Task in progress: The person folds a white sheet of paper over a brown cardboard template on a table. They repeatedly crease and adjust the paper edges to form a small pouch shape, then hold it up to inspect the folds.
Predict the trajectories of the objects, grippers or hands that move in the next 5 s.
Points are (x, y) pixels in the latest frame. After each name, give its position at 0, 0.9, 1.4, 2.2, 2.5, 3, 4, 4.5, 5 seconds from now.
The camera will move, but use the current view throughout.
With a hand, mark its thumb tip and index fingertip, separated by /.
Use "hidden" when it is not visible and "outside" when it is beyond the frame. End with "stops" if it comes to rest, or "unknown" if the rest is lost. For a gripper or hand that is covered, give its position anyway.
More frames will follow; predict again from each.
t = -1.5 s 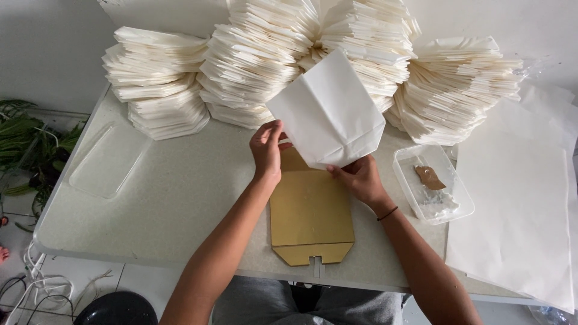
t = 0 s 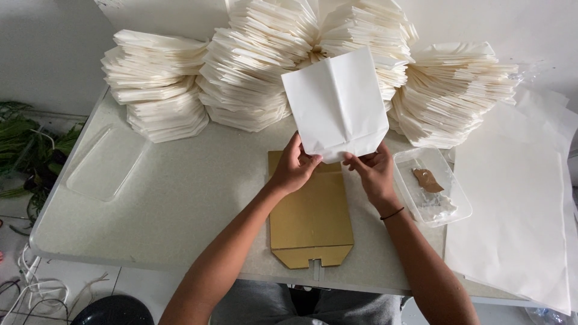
folded white paper pouch: (337, 105) (348, 100) (342, 100) (340, 103) (349, 110) (350, 105) (342, 105) (346, 106) (338, 103)
left hand: (319, 157)/(313, 145) (328, 160)/(312, 132) (315, 155)/(299, 122) (327, 159)/(294, 122) (323, 164)/(294, 117) (314, 150)/(286, 112) (328, 157)/(298, 121) (323, 158)/(294, 119) (316, 149)/(298, 121)
right hand: (343, 154)/(359, 145) (355, 152)/(364, 146) (359, 147)/(371, 133) (361, 148)/(375, 132) (396, 137)/(411, 126) (409, 135)/(423, 130) (354, 152)/(369, 136) (415, 133)/(430, 131) (331, 165)/(349, 140)

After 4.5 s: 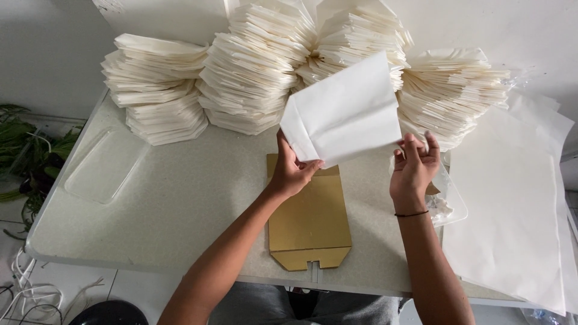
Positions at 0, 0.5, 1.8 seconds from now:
left hand: (321, 161)/(292, 122) (314, 152)/(296, 125) (315, 147)/(311, 153)
right hand: (411, 137)/(425, 135) (328, 168)/(346, 144) (335, 163)/(344, 154)

